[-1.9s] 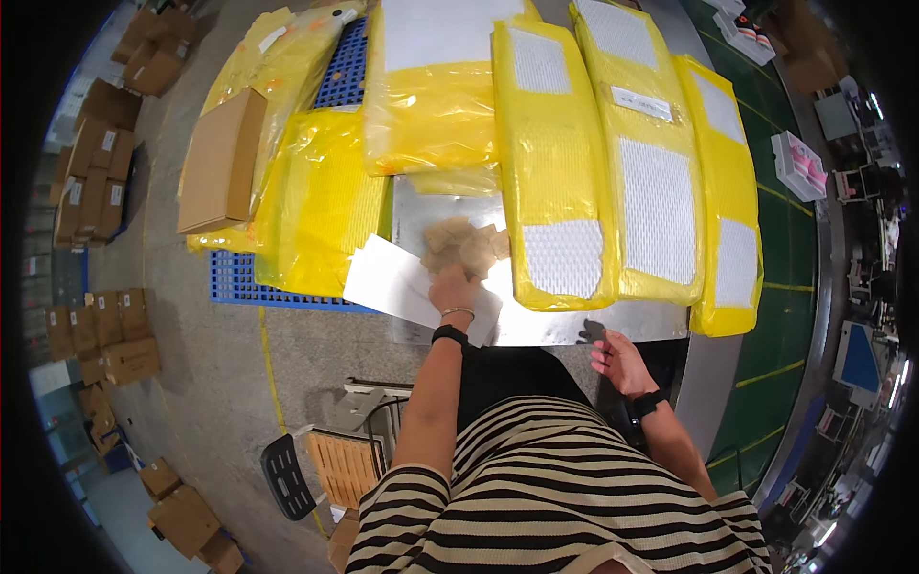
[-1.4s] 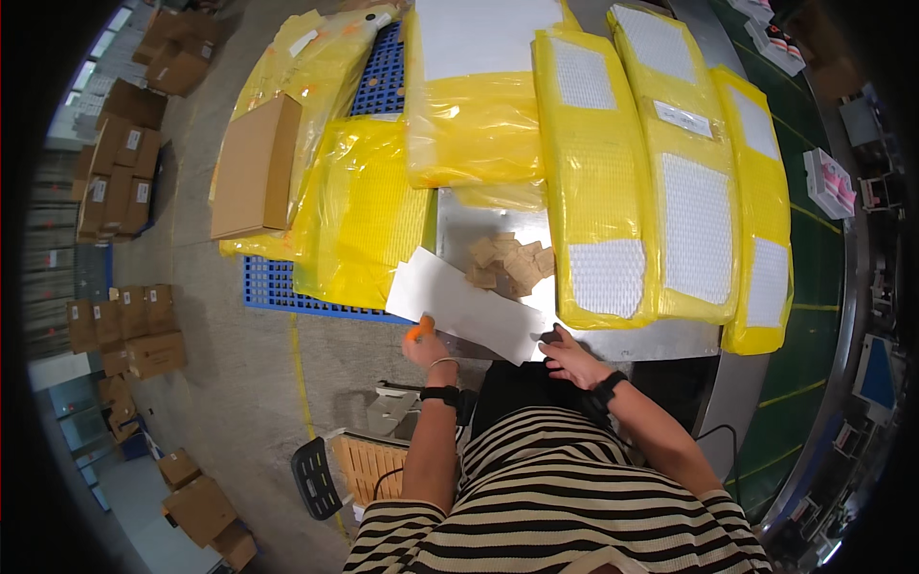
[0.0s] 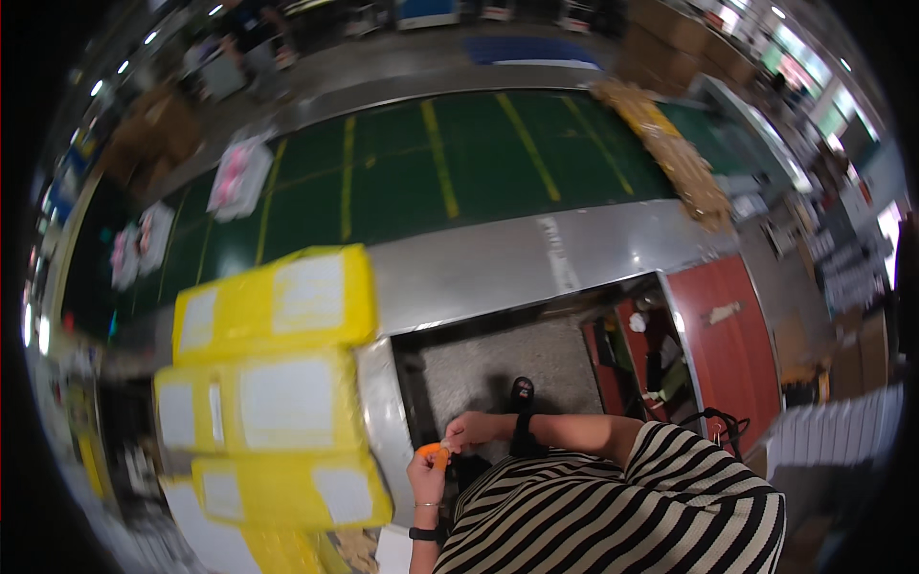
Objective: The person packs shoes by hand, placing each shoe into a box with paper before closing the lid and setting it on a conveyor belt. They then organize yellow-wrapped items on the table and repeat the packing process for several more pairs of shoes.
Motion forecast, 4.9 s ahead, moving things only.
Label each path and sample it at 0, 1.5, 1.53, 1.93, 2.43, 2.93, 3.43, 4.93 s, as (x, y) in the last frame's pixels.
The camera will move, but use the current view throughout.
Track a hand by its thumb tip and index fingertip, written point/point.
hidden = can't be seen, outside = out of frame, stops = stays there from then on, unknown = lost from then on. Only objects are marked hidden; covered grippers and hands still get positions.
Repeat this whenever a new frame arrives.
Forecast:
white shoe box: (240, 178) (240, 178) (240, 178) (240, 178) (240, 178) (240, 178) (266, 187) (381, 178)
left hand: (444, 451)/(443, 448) (471, 239)/(470, 247) (473, 235)/(472, 244) (465, 211)/(463, 208) (406, 275)/(401, 279) (301, 230)/(288, 231) (269, 220)/(254, 216) (401, 217)/(400, 215)
right hand: (445, 445)/(453, 450) (585, 342)/(580, 352) (588, 341)/(583, 350) (607, 264)/(603, 264) (535, 260)/(532, 261) (516, 262)/(518, 264) (508, 249)/(510, 249) (454, 184)/(444, 174)

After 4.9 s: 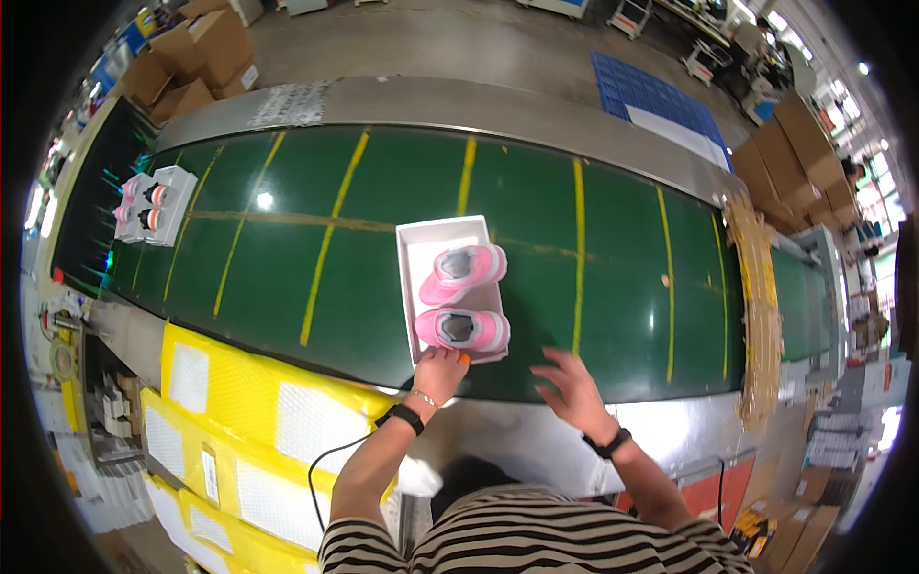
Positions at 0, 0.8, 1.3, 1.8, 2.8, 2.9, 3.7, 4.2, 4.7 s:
white shoe box: (449, 287) (557, 415) (599, 427) (539, 482) (460, 457) stops
white shoe box lid: hidden hidden (630, 423) (582, 438) (594, 436) (591, 438) (607, 431) stops
pink sneaker: (462, 330) (539, 454) (685, 458) (678, 468) (678, 468) (678, 468) (678, 468) (653, 466) (707, 458)
pink sneaker: (464, 271) (577, 424) (703, 419) (670, 443) stops
white textured wrapping paper: hidden hidden hidden hidden (311, 420) (311, 419) (441, 450) (462, 434) (470, 439)
left hand: (458, 366)/(458, 363) (518, 476)/(517, 476) (565, 490)/(572, 484) (539, 497)/(519, 492) (331, 438)/(323, 438) (326, 437)/(318, 438) (326, 441)/(303, 431) (331, 463)/(324, 460) (336, 477)/(323, 472)
right hand: (545, 394)/(539, 375) (569, 470)/(566, 469) (693, 451)/(698, 443) (594, 488)/(602, 462) (589, 451)/(587, 432) (580, 449)/(577, 431) (572, 472)/(575, 446) (673, 443)/(687, 436) (703, 454)/(715, 453)

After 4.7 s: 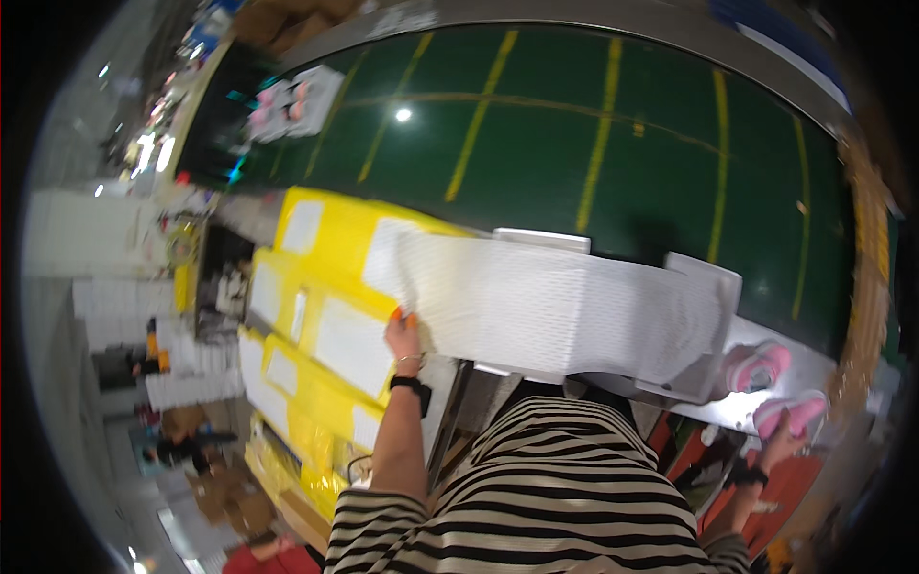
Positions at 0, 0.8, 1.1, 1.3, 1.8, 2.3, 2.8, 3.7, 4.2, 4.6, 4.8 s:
pink sneaker: (790, 413) (515, 313) (522, 305) (522, 305) (522, 305) (522, 305) (522, 305) hidden hidden hidden hidden
pink sneaker: (755, 367) (755, 367) (755, 367) (755, 367) (755, 367) (750, 373) (746, 327) (559, 298) (549, 289) (549, 289) hidden
white textured wrapping paper: (553, 309) (522, 284) (550, 288) (547, 296) (577, 286) (584, 282) (552, 298) (602, 312) (587, 297) (581, 296) (535, 290)
left hand: (409, 317)/(399, 310) (459, 313)/(485, 302) (490, 325)/(487, 315) (548, 300)/(543, 270) (574, 299)/(569, 289) (588, 315)/(581, 315) (654, 346)/(670, 307) (573, 271)/(549, 277) (526, 301)/(520, 292) (500, 320)/(486, 313) (479, 321)/(466, 307)
right hand: (787, 406)/(798, 415) (530, 319)/(541, 299) (553, 319)/(551, 292) (597, 258)/(596, 223) (628, 215)/(632, 209) (757, 372)/(768, 360) (736, 384)/(734, 373) (623, 331)/(632, 327) (591, 301)/(603, 292) (582, 310)/(577, 298) (529, 360)/(512, 326)

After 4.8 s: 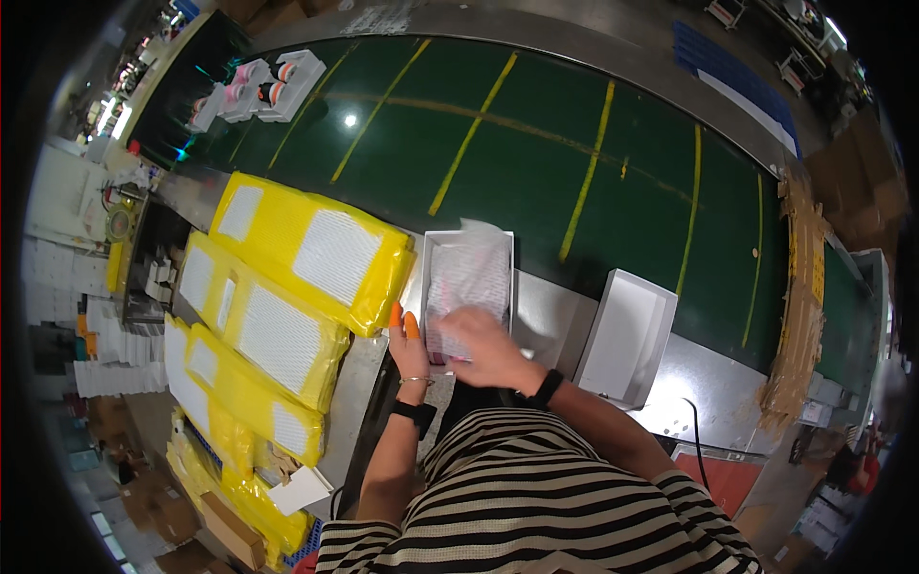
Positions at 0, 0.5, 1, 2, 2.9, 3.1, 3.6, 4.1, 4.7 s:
white shoe box: (468, 301) (468, 301) (468, 301) (486, 293) (801, 308) (843, 292) (843, 292) (843, 292) hidden
white shoe box lid: (626, 339) (632, 341) (625, 329) (488, 284) (819, 311) (851, 293) (851, 293) (851, 293) hidden
white shoe box: (290, 86) (290, 86) (290, 86) (290, 86) (290, 86) (290, 86) (290, 86) (290, 86) (314, 80)
left hand: (411, 317)/(398, 304) (478, 321)/(469, 283) (529, 330)/(525, 309) (463, 313)/(455, 298) (554, 319)/(545, 315) (520, 316)/(517, 311) (468, 275)/(469, 270) (337, 155)/(329, 154) (319, 124)/(302, 114)
right hand: (459, 356)/(446, 319) (583, 345)/(597, 327) (577, 358)/(588, 345) (516, 321)/(529, 317) (807, 365)/(789, 338) (807, 304)/(801, 297) (527, 357)/(523, 339) (538, 311)/(542, 308) (505, 275)/(514, 274)

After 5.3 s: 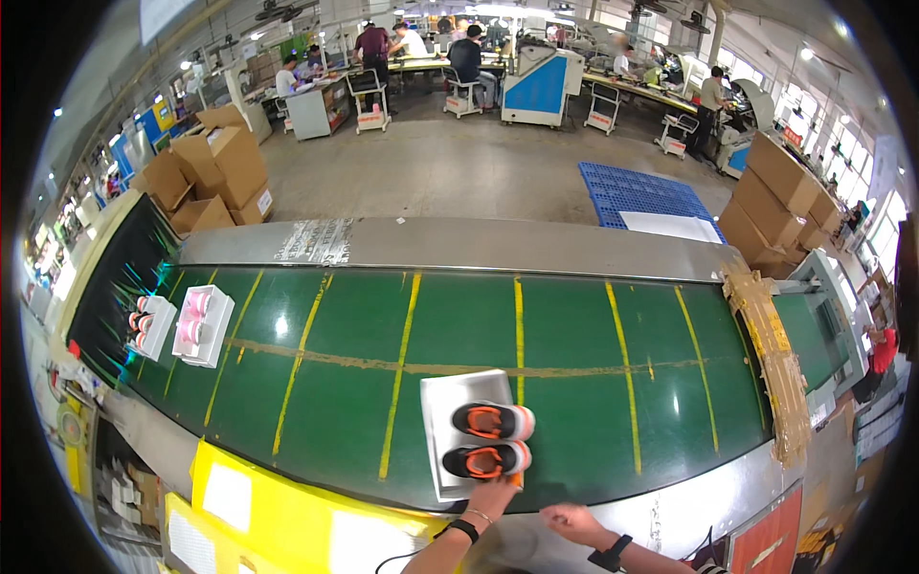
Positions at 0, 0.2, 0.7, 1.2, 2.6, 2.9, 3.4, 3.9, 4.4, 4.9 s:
white shoe box: (471, 433) (554, 480) (595, 524) (631, 536) (610, 544) (609, 541) (538, 547) stops
white shoe box lid: hidden hidden hidden hidden (632, 510) (634, 506) (636, 522) (646, 524) stops
black and orange sneaker: (485, 461) (545, 508) (581, 543) (702, 511) (711, 519) stops
black and orange sneaker: (492, 420) (571, 468) (598, 508) (702, 467) (696, 493) stops
white textured wrapping paper: hidden hidden hidden hidden hidden hidden hidden (368, 548) (485, 569) (552, 536)
left hand: (511, 489)/(512, 481) (565, 537)/(573, 530) (586, 573)/(589, 569) (627, 572)/(627, 569) outside outside/(608, 562) outside/(558, 558) (372, 557)/(367, 557) (385, 555)/(368, 544) (415, 559)/(397, 556)
right hand: (548, 527)/(544, 515) (569, 513)/(564, 499) (614, 559)/(611, 549) (700, 508)/(713, 495) (646, 536)/(641, 519) (662, 535)/(663, 512) (663, 540)/(669, 515) outside/(554, 566) (603, 563)/(595, 552) (676, 498)/(691, 482)

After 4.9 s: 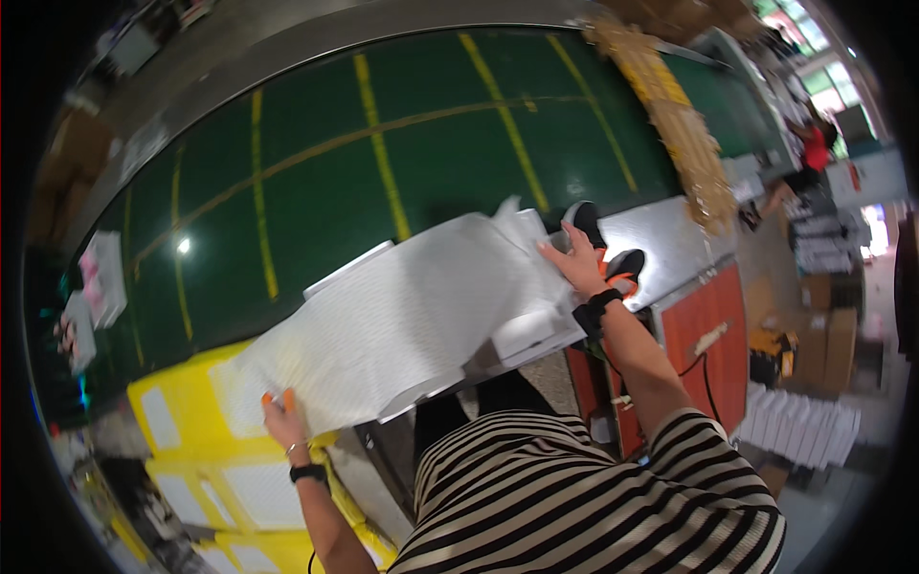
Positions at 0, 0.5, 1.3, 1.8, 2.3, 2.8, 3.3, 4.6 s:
white shoe box lid: (534, 294) (534, 294) (534, 294) (534, 294) (534, 294) (534, 294) (534, 294) (460, 308)
black and orange sneaker: (622, 273) (637, 274) (362, 349) hidden hidden hidden hidden hidden
black and orange sneaker: (584, 234) (584, 234) (584, 234) (584, 234) (587, 248) (372, 350) (387, 310) hidden
white textured wrapping paper: (402, 319) (400, 306) (386, 333) (413, 311) (425, 301) (424, 299) (426, 297) (356, 334)
left hand: (287, 391)/(274, 394) (278, 401)/(264, 406) (285, 430)/(285, 408) (402, 337)/(386, 307) (379, 344)/(374, 318) (372, 362)/(352, 350) (362, 319)/(350, 308) (448, 326)/(434, 311)
right hand: (550, 248)/(569, 228) (635, 270)/(654, 260) (375, 364)/(372, 334) (447, 314)/(439, 291) (585, 277)/(596, 270) (449, 350)/(448, 322) (446, 315)/(437, 316) (527, 308)/(500, 316)

